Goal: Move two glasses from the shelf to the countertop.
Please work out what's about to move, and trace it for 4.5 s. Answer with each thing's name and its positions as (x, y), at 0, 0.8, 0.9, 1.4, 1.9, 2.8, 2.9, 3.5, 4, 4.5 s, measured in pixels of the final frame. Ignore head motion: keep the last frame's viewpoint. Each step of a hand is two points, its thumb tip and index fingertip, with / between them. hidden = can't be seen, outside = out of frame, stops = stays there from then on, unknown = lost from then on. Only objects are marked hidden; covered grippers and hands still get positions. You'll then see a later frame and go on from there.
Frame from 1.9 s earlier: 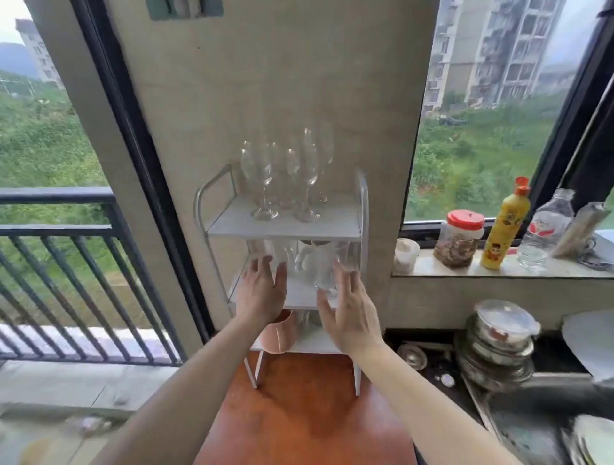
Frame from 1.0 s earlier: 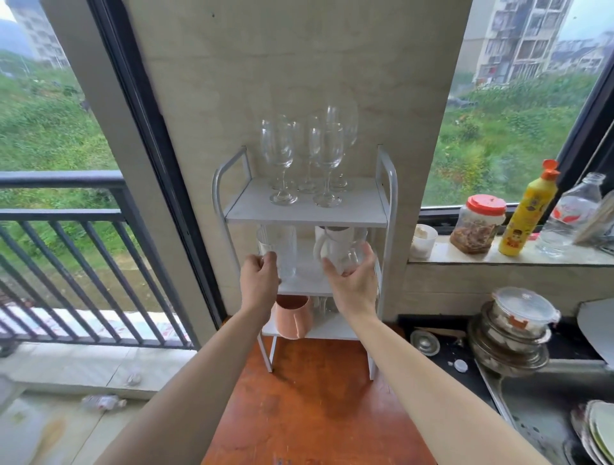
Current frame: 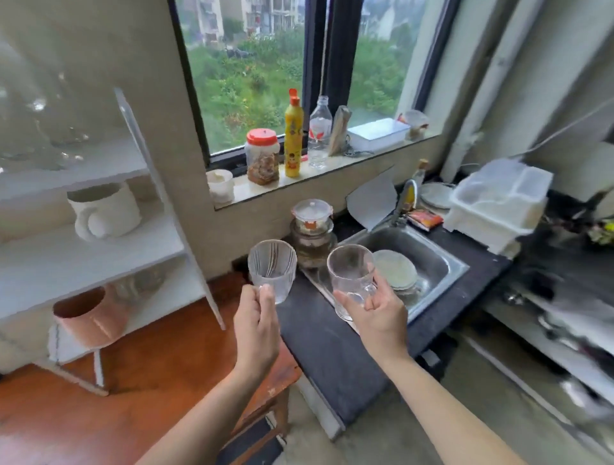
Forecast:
ribbed glass mug: (272, 270) outside outside outside outside outside outside outside outside outside
smooth clear glass mug: (352, 278) outside outside outside outside outside outside outside outside outside
left hand: (263, 286)/(267, 307) outside outside outside outside outside outside outside outside outside
right hand: (335, 292)/(361, 271) outside outside outside outside outside outside outside outside outside

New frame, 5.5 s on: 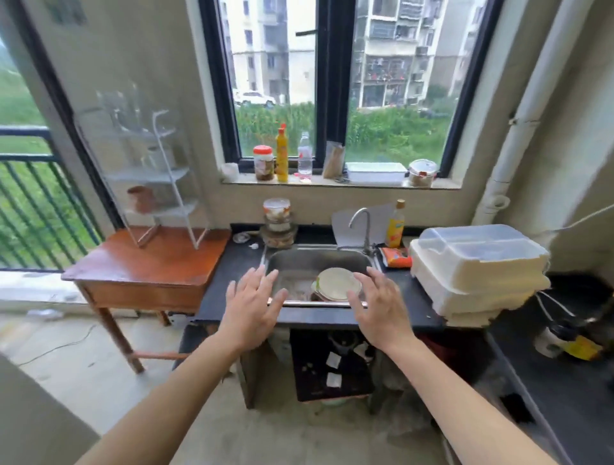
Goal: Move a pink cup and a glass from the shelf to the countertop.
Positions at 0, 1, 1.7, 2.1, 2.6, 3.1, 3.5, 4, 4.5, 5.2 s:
pink ceramic mug: (141, 199) (141, 199) (141, 199) (141, 199) (141, 196) (129, 221) (133, 208) (205, 212) (292, 337) outside
grid-patterned glass mug: hidden (172, 199) (172, 199) (172, 199) (167, 197) (158, 209) (171, 209) (227, 231) (315, 414) hidden
left hand: (281, 289)/(273, 269) (127, 196)/(119, 190) (131, 197)/(132, 199) (131, 198)/(137, 200) (136, 197)/(137, 200) (123, 216)/(120, 222) (126, 204)/(127, 207) (200, 214)/(207, 211) (288, 339)/(313, 323) outside
right hand: (351, 292)/(357, 275) (169, 197)/(174, 189) (149, 201)/(161, 196) (157, 195)/(162, 195) (164, 197)/(158, 204) (160, 212)/(158, 218) (170, 215)/(165, 218) (223, 241)/(212, 251) (315, 440)/(285, 451) unknown

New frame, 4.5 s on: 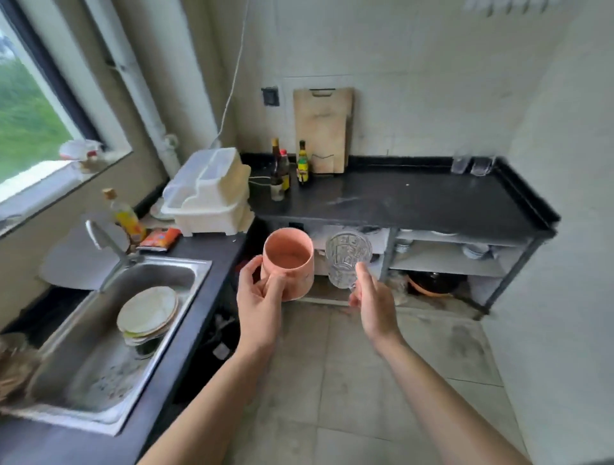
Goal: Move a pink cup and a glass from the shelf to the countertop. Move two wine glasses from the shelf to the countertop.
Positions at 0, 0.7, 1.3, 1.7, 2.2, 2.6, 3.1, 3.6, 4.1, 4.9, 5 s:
pink ceramic mug: (289, 263) (437, 160) (484, 125) (494, 128) (481, 158) (479, 164) (481, 160) (490, 134) hidden hidden hidden
grid-patterned glass mug: (347, 258) (480, 169) (522, 135) (524, 132) (507, 160) (506, 165) (505, 160) (511, 130) hidden hidden hidden
left hand: (284, 274)/(268, 258) (430, 172)/(418, 177) (474, 138)/(469, 139) (483, 134)/(477, 143) (471, 165)/(466, 167) (471, 170)/(466, 174) (476, 164)/(466, 171) (430, 125)/(415, 121) (356, 157)/(332, 154) outside unknown
right hand: (362, 261)/(357, 298) (486, 175)/(481, 196) (523, 143)/(522, 157) (526, 140)/(520, 151) (509, 167)/(499, 173) (508, 171)/(498, 179) (506, 164)/(507, 176) (450, 125)/(452, 119) (362, 146)/(351, 133) outside outside

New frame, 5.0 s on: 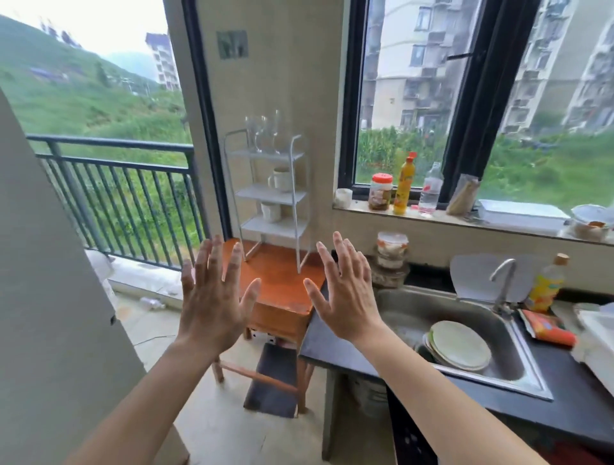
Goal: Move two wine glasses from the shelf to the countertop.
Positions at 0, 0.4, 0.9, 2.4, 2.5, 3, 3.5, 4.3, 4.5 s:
small wine glass: hidden (251, 130) (251, 130) (234, 141) (234, 153) (277, 210) (368, 261) outside hidden
small wine glass: hidden (279, 136) (279, 136) (271, 141) (271, 150) (310, 228) (418, 317) hidden hidden
left hand: (256, 281)/(236, 248) (233, 190)/(220, 166) (242, 148)/(232, 134) (230, 128)/(235, 128) (231, 140)/(236, 140) (281, 204)/(288, 203) (383, 256)/(396, 256) outside unknown
right hand: (308, 281)/(322, 246) (275, 194)/(290, 172) (263, 151)/(276, 133) (262, 128)/(269, 123) (260, 135)/(267, 133) (306, 216)/(314, 213) (429, 308)/(440, 299) unknown

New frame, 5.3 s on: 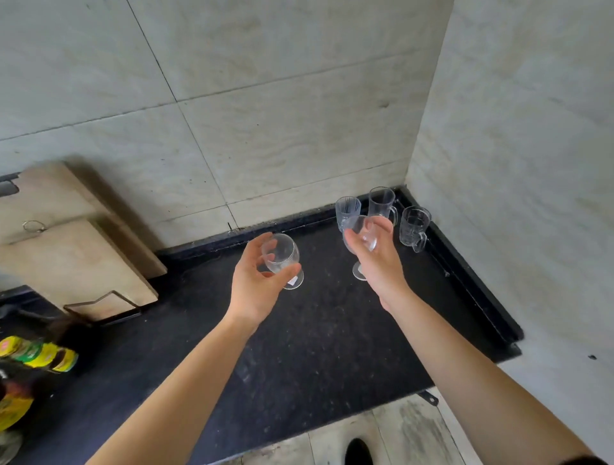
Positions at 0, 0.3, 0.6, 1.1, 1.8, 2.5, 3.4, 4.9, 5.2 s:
small wine glass: (282, 259) (290, 244) (292, 231) (298, 223) stops
small wine glass: (361, 244) (343, 234) (322, 223) stops
left hand: (298, 265)/(274, 235) (300, 246)/(286, 227) (300, 231)/(286, 217) (304, 223)/(290, 209) (181, 138)/(166, 120) unknown
right hand: (346, 230)/(353, 228) (329, 222)/(336, 227) (309, 216)/(318, 218) (308, 210)/(314, 214) (248, 128)/(268, 108) unknown

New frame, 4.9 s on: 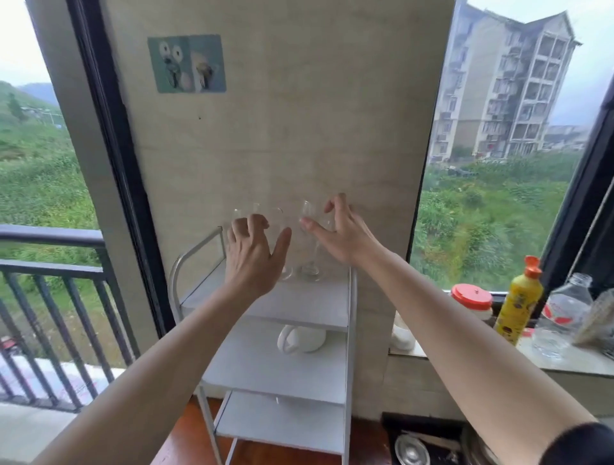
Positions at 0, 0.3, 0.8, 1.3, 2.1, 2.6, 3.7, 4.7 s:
clear wine glass: (248, 225) (251, 231) (281, 195) outside hidden hidden hidden hidden
large wine glass: (317, 233) (318, 237) (385, 188) outside hidden hidden hidden hidden
left hand: (288, 232)/(266, 227) (282, 233)/(262, 234) (302, 187)/(253, 151) outside unknown
right hand: (303, 219)/(326, 214) (303, 218)/(330, 213) (356, 186)/(393, 156) outside unknown

